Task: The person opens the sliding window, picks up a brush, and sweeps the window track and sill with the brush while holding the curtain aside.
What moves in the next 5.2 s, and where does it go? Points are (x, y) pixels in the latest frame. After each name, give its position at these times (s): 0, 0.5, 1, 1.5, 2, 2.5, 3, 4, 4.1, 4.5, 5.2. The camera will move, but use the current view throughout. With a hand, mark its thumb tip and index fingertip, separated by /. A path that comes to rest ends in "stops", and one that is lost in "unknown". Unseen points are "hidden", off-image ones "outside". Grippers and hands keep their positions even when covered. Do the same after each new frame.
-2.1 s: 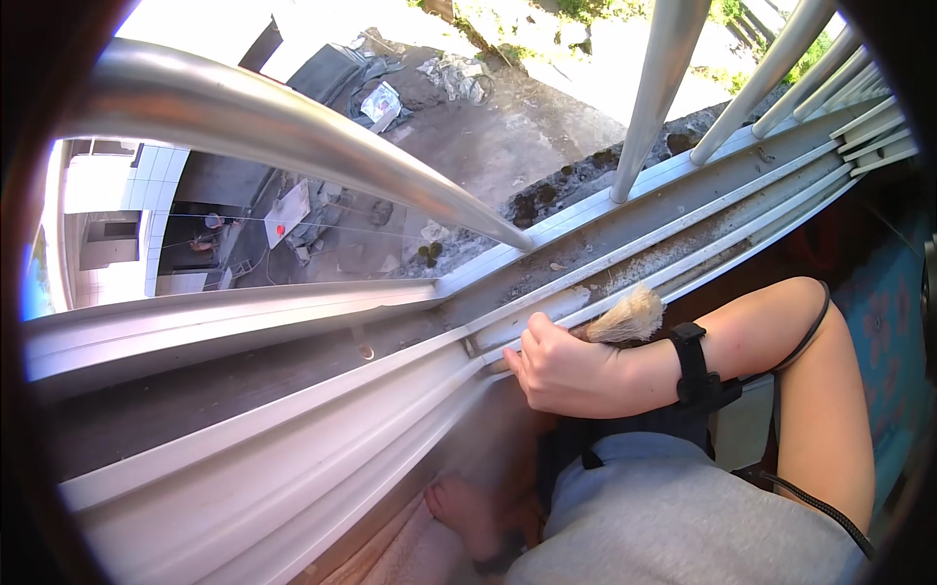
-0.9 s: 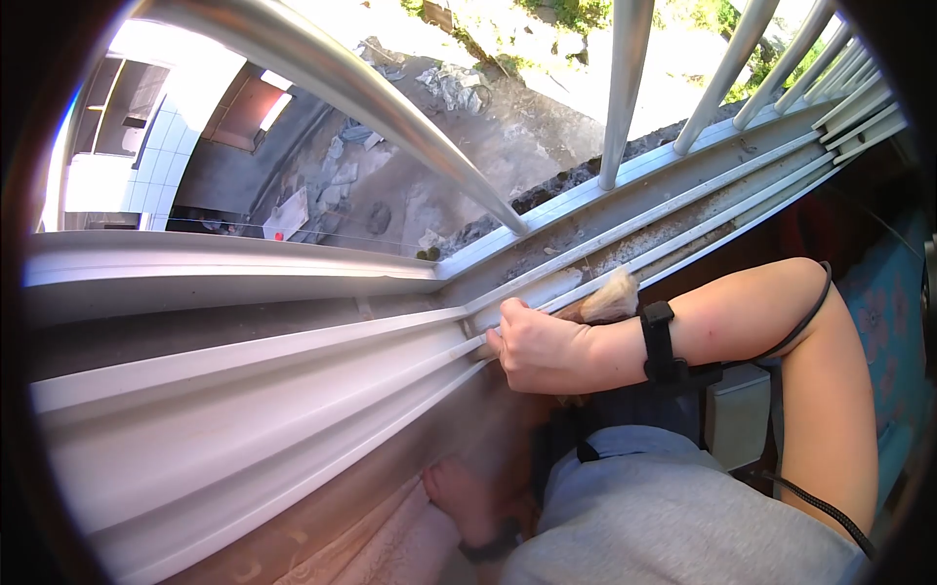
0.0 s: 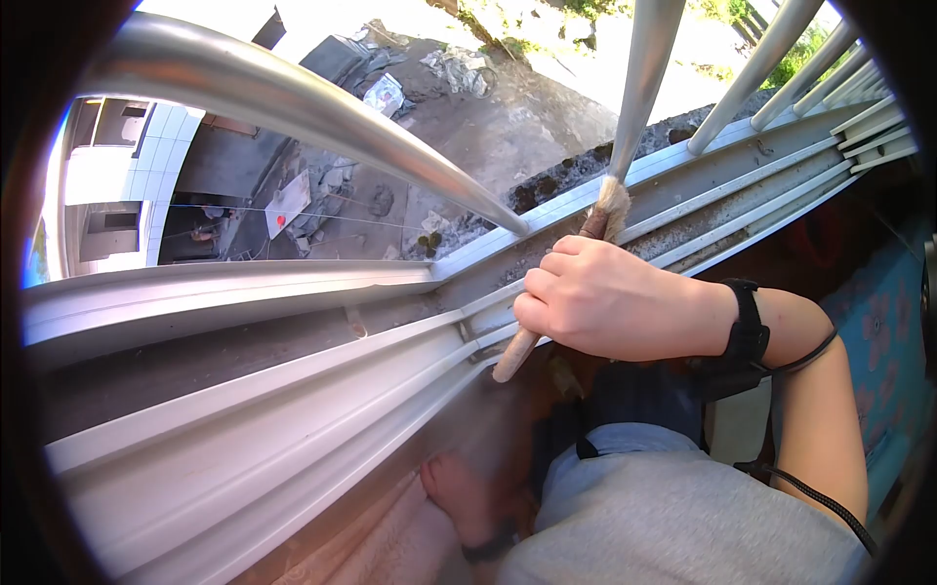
wooden-handled paintbrush: (574, 263) (551, 292) (544, 291) (549, 290) (544, 290) (549, 275) (548, 267) (504, 388) (500, 389) (480, 387) (471, 385)
pale pink patterned curtain: (378, 541) (381, 542) (395, 539) (386, 541) (384, 538) (391, 540) (385, 545) (320, 564) (318, 561) (314, 547) (306, 536)
left hand: (471, 457)/(460, 451) (493, 443)/(481, 429) (483, 437)/(472, 426) (489, 439)/(478, 429) (496, 435)/(486, 424) (496, 437)/(485, 425) (499, 438)/(491, 427) (501, 463)/(490, 454) (500, 462)/(488, 454) (490, 461)/(480, 454) (497, 455)/(488, 449)
right hand: (562, 314)/(567, 308) (530, 363)/(522, 348) (515, 368)/(493, 352) (517, 365)/(489, 350) (513, 364)/(496, 352) (515, 341)/(483, 324) (518, 339)/(503, 325) (467, 380)/(478, 372) (461, 388)/(476, 378) (444, 378)/(468, 379) (431, 376)/(454, 384)

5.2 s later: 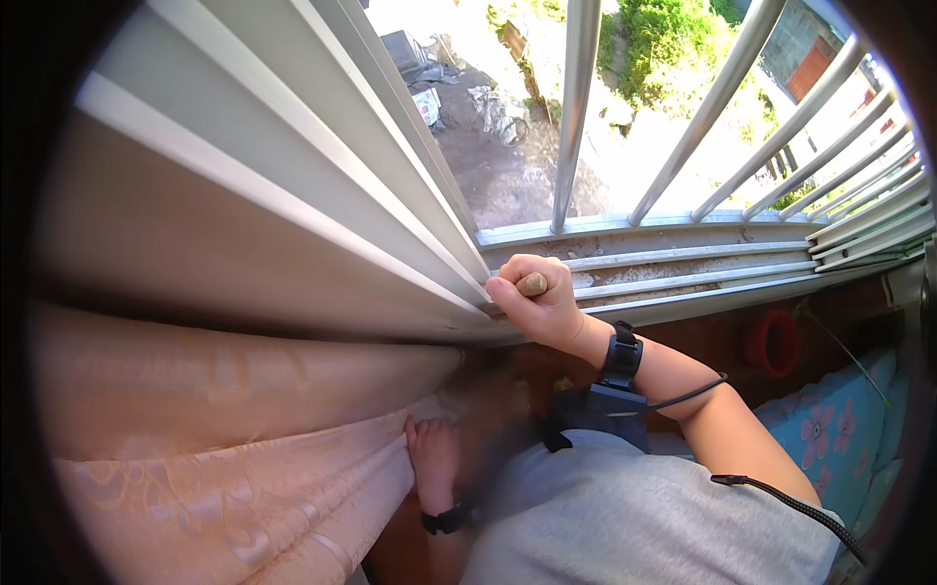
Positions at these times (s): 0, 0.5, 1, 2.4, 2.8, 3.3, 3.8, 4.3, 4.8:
wooden-handled paintbrush: (523, 294) (521, 292) (533, 290) (552, 281) (540, 287) (543, 283) (536, 284) (611, 277) (753, 258)
pale pink patterned curtain: (234, 453) (242, 459) (242, 461) (233, 434) (229, 435) (227, 437) (229, 438) (227, 416) (245, 408)
left hand: (461, 427)/(453, 420) (465, 429)/(458, 426) (465, 434)/(456, 432) (469, 438)/(459, 438) (469, 442)/(459, 442) (465, 442)/(455, 440) (465, 442)/(454, 441) (468, 437)/(458, 437) (480, 437)/(468, 436)
right hand: (495, 276)/(507, 291) (499, 273)/(516, 286) (509, 279)/(525, 292) (519, 263)/(543, 275) (508, 268)/(536, 276) (514, 259)/(534, 272) (502, 260)/(527, 274) (588, 252)/(609, 267) (747, 223)/(758, 240)

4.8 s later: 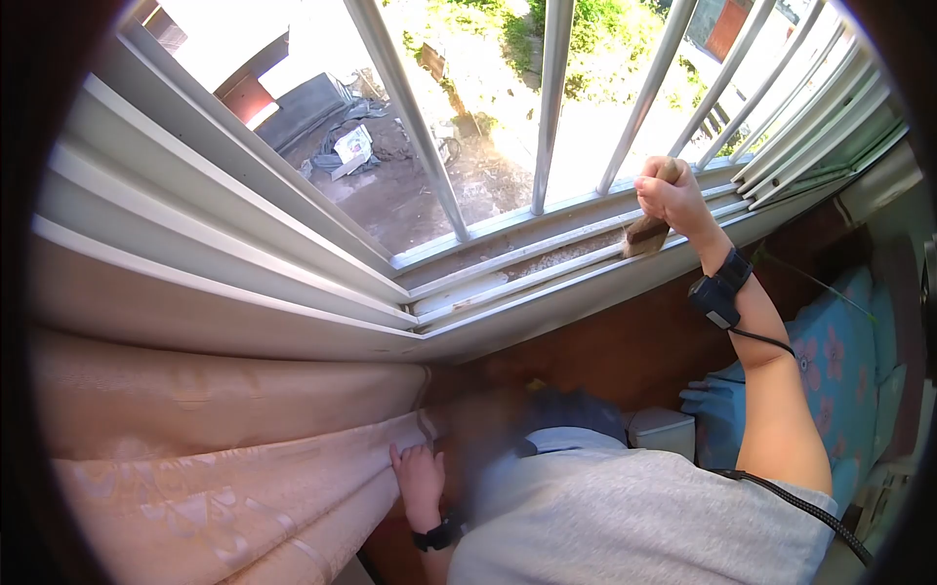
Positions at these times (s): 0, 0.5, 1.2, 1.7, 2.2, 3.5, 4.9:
wooden-handled paintbrush: (654, 212) (657, 212) (518, 267) (509, 252) (552, 238) (636, 212) (667, 208)
pale pink patterned curtain: (227, 461) (220, 466) (216, 481) (217, 461) (261, 450) (283, 433) (301, 419)
left hand: (446, 450)/(435, 451) (451, 448)/(440, 447) (450, 454)/(440, 440) (446, 444)/(436, 434) (451, 443)/(442, 437) (475, 420)/(466, 409) (449, 413)/(443, 405)
right hand: (639, 179)/(656, 193) (682, 162)/(683, 181) (483, 286)/(493, 276) (476, 242)/(487, 254) (549, 209)/(556, 225) (631, 182)/(637, 200) (662, 192)/(667, 206)

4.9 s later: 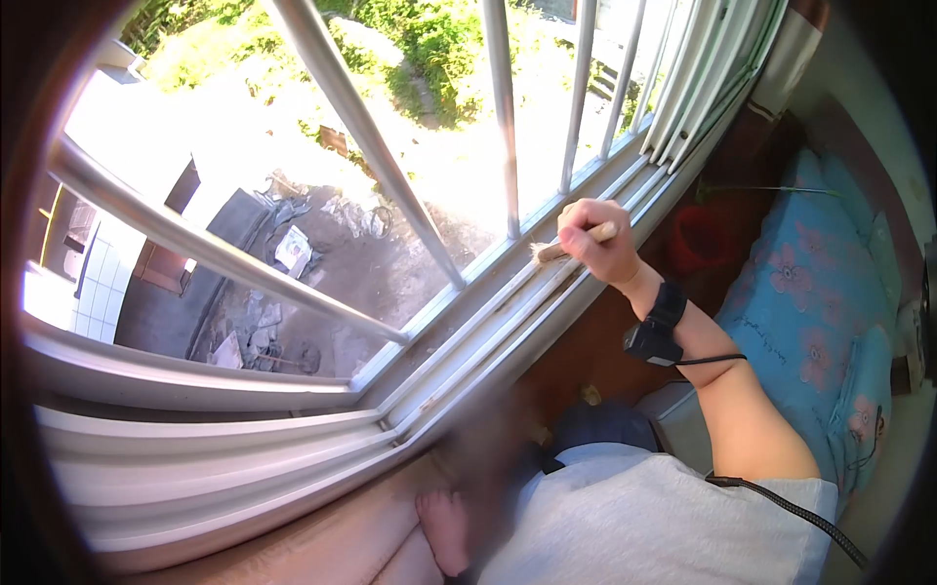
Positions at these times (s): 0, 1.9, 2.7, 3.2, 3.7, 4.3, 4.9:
wooden-handled paintbrush: (571, 244) (635, 180) (464, 344) (396, 413) (389, 402) (394, 399) (398, 408)
pale pink patterned curtain: (337, 544) hidden outside outside outside outside outside
left hand: (463, 492)/(456, 486) (578, 401)/(567, 394) (466, 459)/(436, 457) (467, 522)/(444, 523) (485, 556)/(484, 554) (492, 571)/(490, 568) (488, 570)/(485, 568)
right hand: (559, 232)/(571, 242) (640, 195)/(638, 190) (480, 350)/(467, 337) (401, 413)/(395, 405) (390, 409)/(383, 402) stops

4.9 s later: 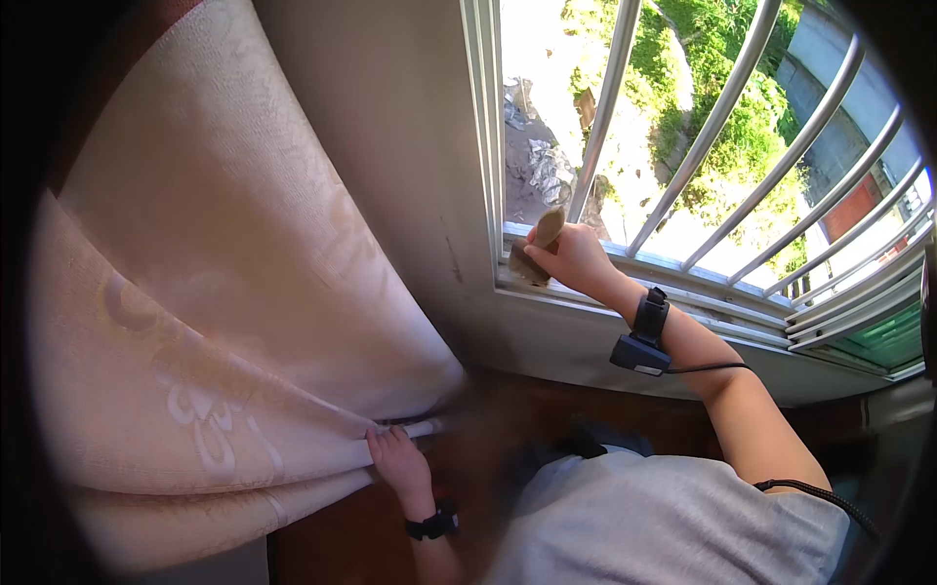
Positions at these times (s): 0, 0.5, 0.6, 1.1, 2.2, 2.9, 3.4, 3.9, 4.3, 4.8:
wooden-handled paintbrush: (539, 249) (537, 251) (518, 252) (524, 246) (536, 247) (533, 232) (519, 241) (524, 239) (522, 243) (550, 250)
pale pink patterned curtain: (220, 314) (216, 312) (213, 310) (214, 309) (219, 316) (240, 301) (245, 300) stops
left hand: (404, 434)/(404, 431) (401, 441)/(400, 437) (401, 442)/(400, 438) (397, 448)/(394, 442) (395, 466)/(394, 461) (384, 463)/(381, 457) (378, 465)/(377, 458) (381, 465)/(380, 459) (379, 463)/(378, 456) (375, 459)/(374, 452)
right hand: (532, 248)/(536, 241) (529, 249)/(536, 241) (513, 246)/(519, 236) (524, 246)/(526, 237) (534, 246)/(543, 238) (530, 242)/(531, 232) (518, 244)/(520, 232) (526, 245)/(528, 234) (523, 246)/(523, 235) (544, 249)/(548, 237)

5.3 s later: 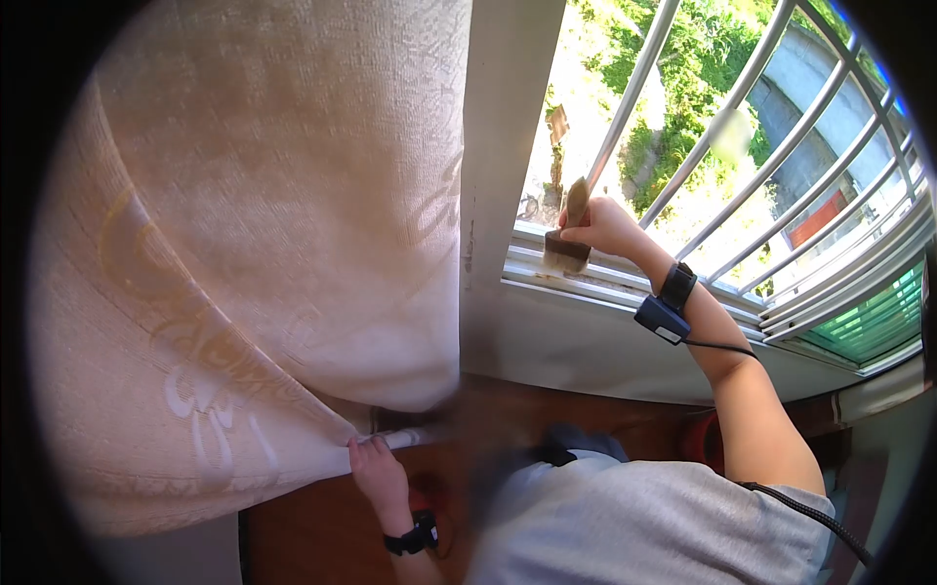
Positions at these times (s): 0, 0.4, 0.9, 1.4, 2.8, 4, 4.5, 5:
wooden-handled paintbrush: (571, 230) (565, 239) (557, 219) (531, 226) (546, 241) (534, 246) (564, 237) (580, 233)
pale pink patterned curtain: (253, 275) (252, 265) (247, 266) (252, 272) (246, 279) (242, 266) (245, 270) (236, 266)
right hand: (565, 233)/(565, 224) (555, 240)/(559, 233) (550, 226)/(551, 218) (528, 231)/(529, 223) (542, 241)/(547, 232) (535, 246)/(542, 240) (556, 239)/(561, 235) (577, 237)/(578, 232)

